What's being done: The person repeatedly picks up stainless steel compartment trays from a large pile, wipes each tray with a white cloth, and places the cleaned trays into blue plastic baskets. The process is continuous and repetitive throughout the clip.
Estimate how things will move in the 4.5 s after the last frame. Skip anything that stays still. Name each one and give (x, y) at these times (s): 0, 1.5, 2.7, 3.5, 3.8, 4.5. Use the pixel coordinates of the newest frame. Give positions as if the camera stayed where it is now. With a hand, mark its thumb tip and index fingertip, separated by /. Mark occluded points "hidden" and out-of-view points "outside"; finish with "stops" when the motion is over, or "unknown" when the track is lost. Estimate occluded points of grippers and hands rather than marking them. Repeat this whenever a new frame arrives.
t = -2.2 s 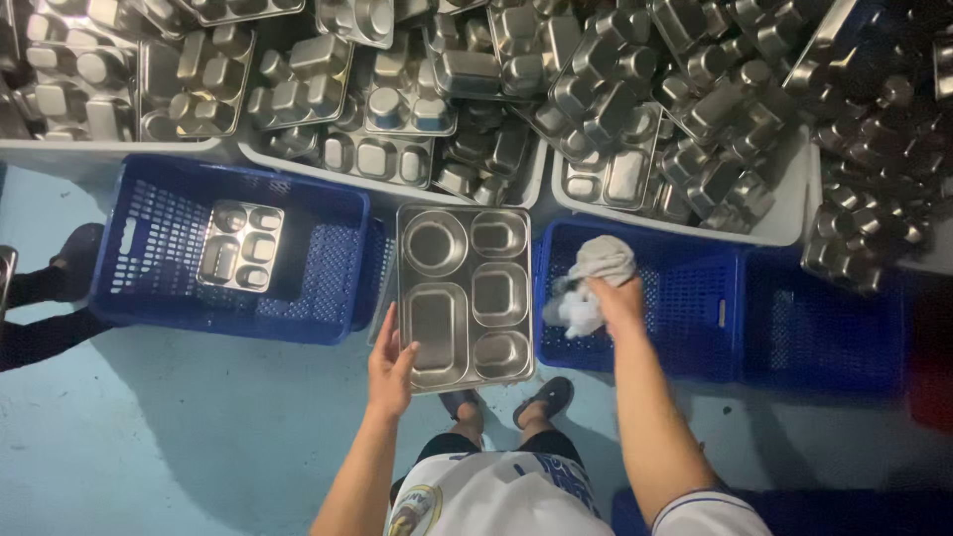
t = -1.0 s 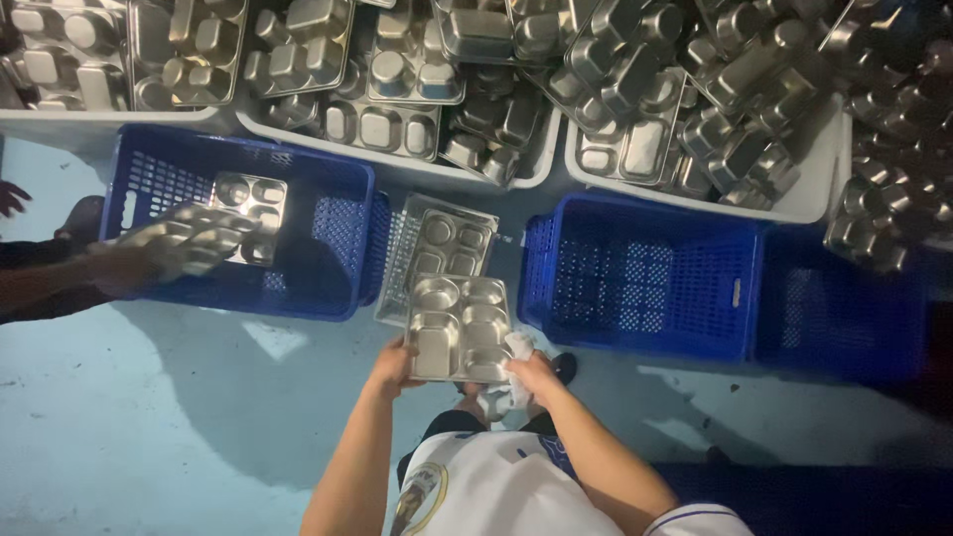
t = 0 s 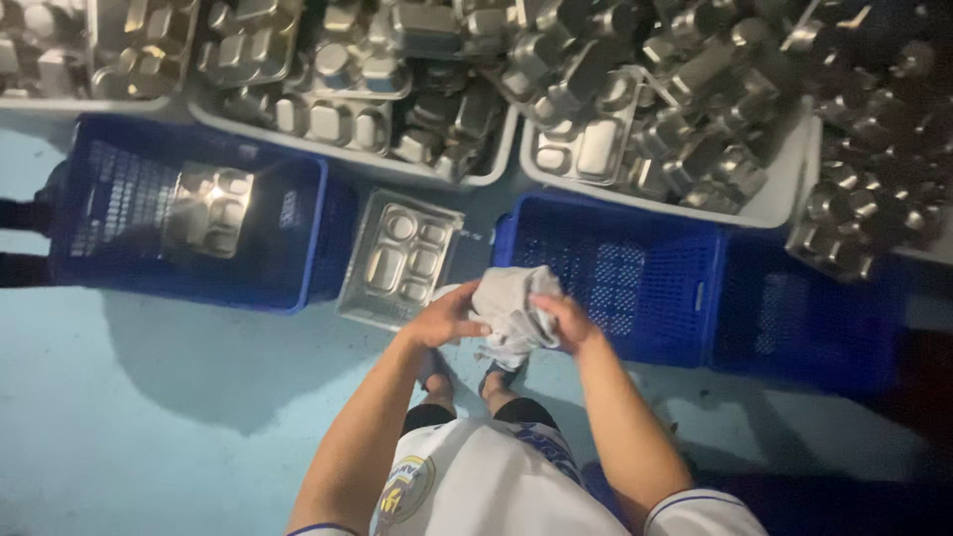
steel compartment tray: (563, 63) (563, 63) (556, 71) (607, 141) (623, 160) (730, 190)
white cloth: (514, 310) (590, 255) (574, 195) (622, 158) (638, 132) (734, 125)
left hand: (480, 333)/(484, 288) (487, 224)/(497, 213) (491, 102)/(484, 112) (581, 159)/(588, 125) (593, 157)/(616, 149) (586, 280)/(664, 201)
right hand: (537, 300)/(520, 292) (679, 271)/(688, 268) (593, 206)/(575, 201) (632, 186)/(614, 171) (607, 191)/(648, 146) (756, 119)/(733, 114)

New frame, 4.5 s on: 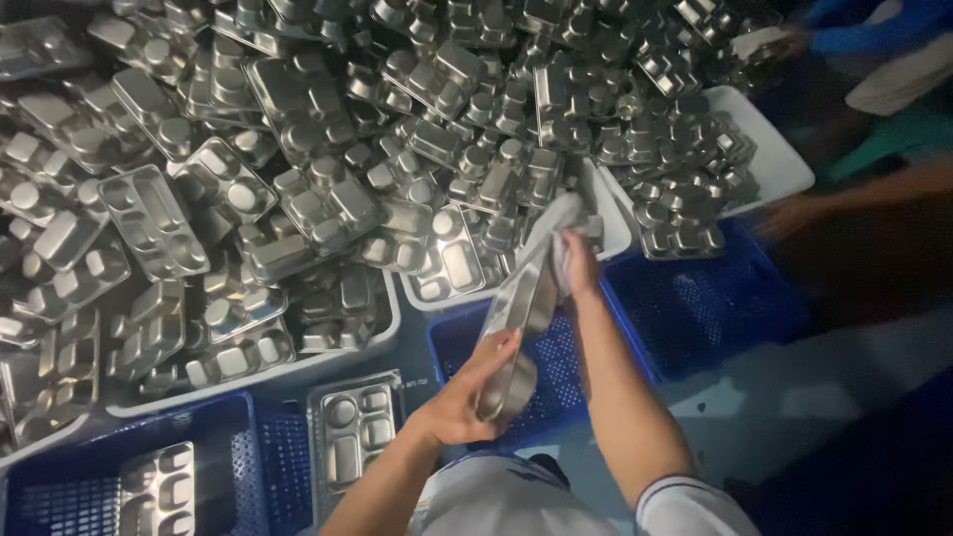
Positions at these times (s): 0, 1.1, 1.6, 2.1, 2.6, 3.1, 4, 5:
steel compartment tray: (518, 331) (450, 299) (432, 293) (467, 322) (457, 260) (518, 297) (485, 296) (510, 351)
white cloth: (557, 238) (536, 364) (546, 338) (585, 312) (512, 377) (594, 264) (591, 350) (524, 273)
left hand: (495, 430)/(513, 338) (397, 320)/(421, 292) (364, 328)/(396, 287) (376, 335)/(415, 300) (431, 297)/(448, 279) (554, 430)/(565, 337) (408, 335)/(429, 310) (463, 380)/(464, 348)
right hand: (566, 229)/(552, 231) (561, 370)/(550, 350) (570, 341)/(560, 328) (572, 273)/(553, 274) (522, 351)/(507, 346) (591, 274)/(572, 256) (569, 288)/(597, 279) (524, 293)/(530, 263)

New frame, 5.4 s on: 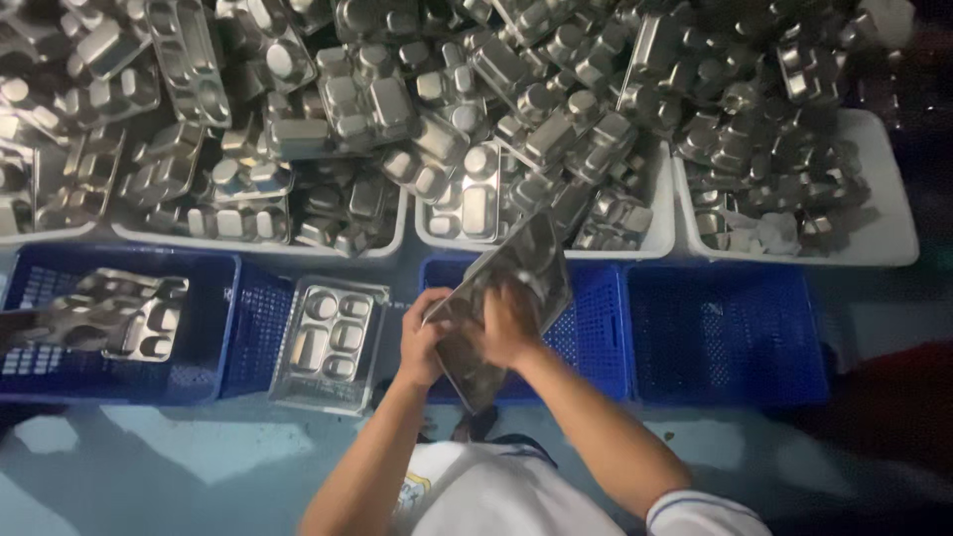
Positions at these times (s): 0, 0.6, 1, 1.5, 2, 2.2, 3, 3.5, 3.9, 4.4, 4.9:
steel compartment tray: (499, 305) (450, 276) (357, 264) (388, 363) (387, 397) (376, 395) (356, 330) (356, 330) (356, 330) hidden hidden
white cloth: (514, 290) (483, 312) (467, 324) (435, 399) (419, 424) (408, 425) (439, 345) (469, 235) (479, 181) (472, 153) (461, 136)
left hand: (446, 328)/(455, 300) (340, 327)/(363, 292) (239, 350)/(264, 319) (232, 404)/(268, 373) (317, 433)/(320, 426) (310, 425)/(312, 419) (423, 340)/(434, 326) (458, 242)/(456, 204) (446, 176)/(469, 158) (475, 153)/(474, 162) (387, 60)/(377, 62)
right hand: (457, 314)/(479, 278) (397, 349)/(401, 344) (509, 299)/(492, 288) (416, 363)/(414, 366) (401, 409)/(412, 409) (394, 422)/(411, 405) (477, 329)/(472, 313) (480, 250)/(488, 233) (499, 183)/(496, 171) (482, 148)/(481, 151) (475, 131)/(465, 131)

